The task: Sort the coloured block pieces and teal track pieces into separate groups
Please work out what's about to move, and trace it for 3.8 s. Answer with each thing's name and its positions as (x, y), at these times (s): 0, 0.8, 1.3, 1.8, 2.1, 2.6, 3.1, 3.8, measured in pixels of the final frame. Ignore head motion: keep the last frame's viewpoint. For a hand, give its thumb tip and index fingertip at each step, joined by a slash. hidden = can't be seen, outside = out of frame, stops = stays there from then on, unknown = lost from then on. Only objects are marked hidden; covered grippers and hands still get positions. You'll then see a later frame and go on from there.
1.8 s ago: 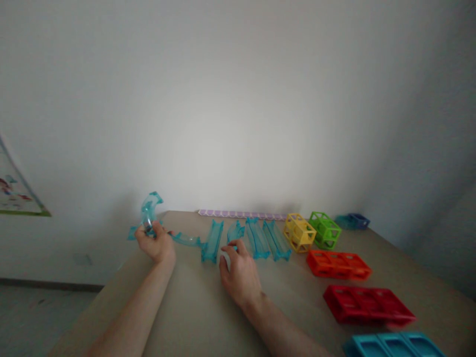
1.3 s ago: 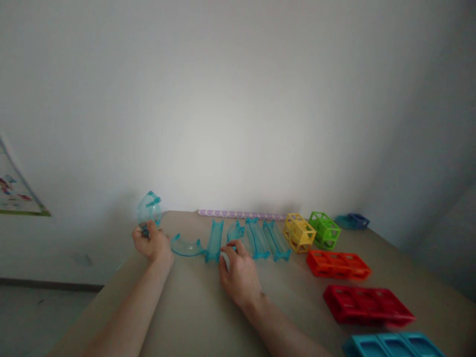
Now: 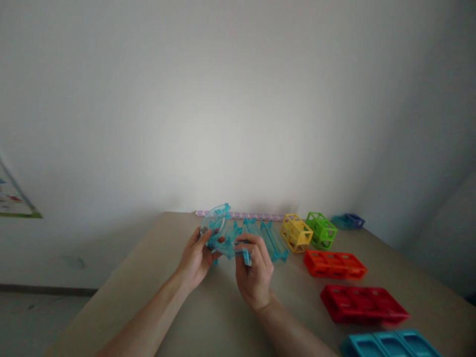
curved teal track piece: (232, 245) (231, 235) (239, 235) (240, 238) (238, 239) (241, 237) (232, 248) (260, 287)
curved teal track piece: (213, 221) (211, 223) (226, 229) (232, 228) (230, 222) (234, 229) (200, 214) (161, 246)
curved teal track piece: (220, 221) (220, 221) (233, 231) (237, 233) (237, 230) (239, 233) (232, 245) (259, 286)
left hand: (216, 232)/(213, 229) (217, 235)/(213, 232) (223, 245)/(223, 246) (226, 252)/(229, 252) (230, 253)/(229, 251) (226, 250)/(226, 254) (198, 234)/(199, 234) (153, 252)/(156, 251)
right hand: (241, 249)/(234, 249) (232, 247)/(231, 234) (238, 242)/(233, 245) (240, 242)/(239, 232) (238, 246)/(236, 234) (239, 247)/(235, 241) (241, 250)/(236, 231) (267, 300)/(264, 284)

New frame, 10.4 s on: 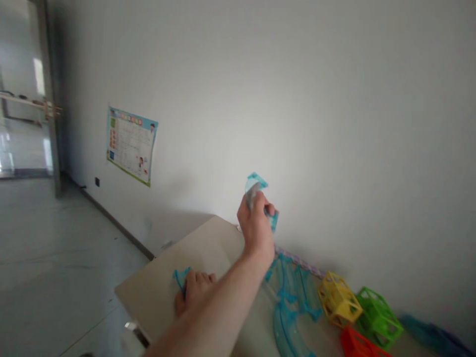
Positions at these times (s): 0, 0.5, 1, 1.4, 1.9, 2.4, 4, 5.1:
purple and white snake puzzle: (294, 259) (294, 259) (294, 259) (294, 259) (294, 259) (294, 259) (294, 259) (266, 220)
curved teal track piece: hidden hidden (255, 262) (254, 253) (238, 254) (241, 260) (238, 284) (255, 291)
curved teal track piece: (259, 196) (237, 214) (236, 244) (249, 249) (235, 250) (239, 258) (236, 285) (254, 294)
left hand: (260, 196)/(266, 199) (233, 209)/(232, 212) (233, 236)/(234, 239) (248, 254)/(251, 252) (236, 235)/(240, 239) (243, 241)/(242, 242) (244, 262)/(250, 257) (235, 244)/(238, 236)

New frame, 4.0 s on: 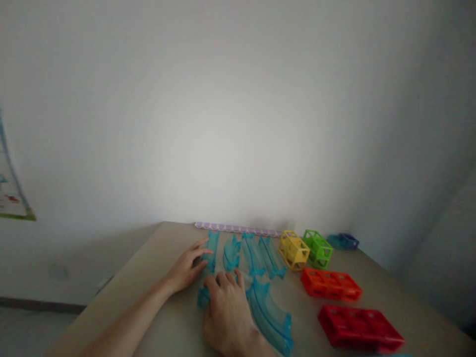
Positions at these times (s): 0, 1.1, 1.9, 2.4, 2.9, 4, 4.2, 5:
purple and white snake puzzle: (238, 229) (214, 203) (201, 254) (179, 255) (165, 254) (236, 199) (262, 215) (288, 222)
curved teal track piece: (205, 297) (225, 298) stops
curved teal track piece: (204, 299) (225, 302) stops
left hand: (209, 261)/(215, 253) (194, 246)/(197, 236) (168, 230)/(179, 230) (174, 234)/(179, 242) (179, 235)/(172, 245) (216, 264)/(224, 269) (215, 271)/(222, 282) (217, 262)/(221, 276)
right hand: (211, 312)/(205, 290) (218, 208)/(220, 201) (220, 261)/(226, 250) (195, 285)/(197, 271) (212, 277)/(201, 270) (221, 255)/(219, 249) (231, 251)/(228, 242) (229, 254)/(229, 250)

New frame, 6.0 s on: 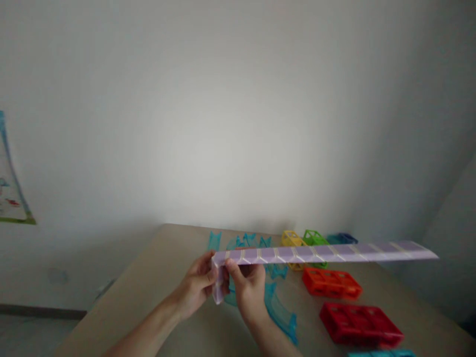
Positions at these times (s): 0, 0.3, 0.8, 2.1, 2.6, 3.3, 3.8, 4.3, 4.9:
purple and white snake puzzle: (312, 254) (319, 271) (318, 271) (279, 268) (293, 272) (287, 294) (284, 296) (283, 276) (294, 281)
left hand: (220, 268)/(224, 265) (222, 265)/(221, 259) (218, 261)/(222, 258) (207, 259)/(219, 252) (210, 257)/(215, 246) (210, 253)/(210, 252) (213, 256)/(213, 259) (211, 263)/(217, 267) (214, 255)/(221, 258)
right hand: (229, 257)/(231, 257) (228, 257)/(232, 257) (231, 254)/(234, 260) (232, 252)/(224, 273) (228, 254)/(225, 278) (220, 258)/(225, 269) (219, 266)/(220, 263) (222, 267)/(219, 260) (223, 261)/(223, 262)

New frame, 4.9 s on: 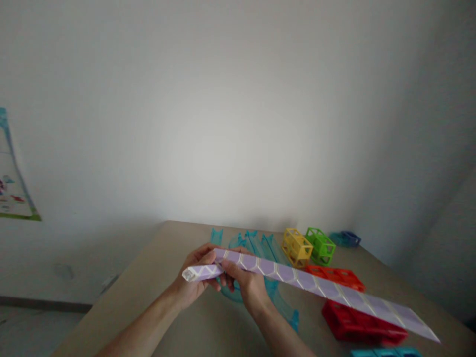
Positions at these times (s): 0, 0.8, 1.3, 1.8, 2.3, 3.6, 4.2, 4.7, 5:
purple and white snake puzzle: (297, 279) (243, 291) (254, 294) (239, 293) (248, 296) (234, 237) (242, 243) (242, 251) (241, 254)
left hand: (217, 252)/(224, 255) (211, 245)/(215, 251) (216, 249)/(220, 248) (210, 244)/(218, 249) (212, 247)/(218, 251) (221, 266)/(224, 286) (221, 262)/(226, 278) (218, 266)/(228, 299) (216, 265)/(231, 309)
right hand: (225, 258)/(225, 259) (217, 279)/(218, 249) (224, 263)/(222, 250) (216, 274)/(221, 263) (218, 269)/(221, 266) (224, 268)/(217, 257) (226, 253)/(225, 261) (235, 249)/(226, 251) (244, 252)/(228, 250)

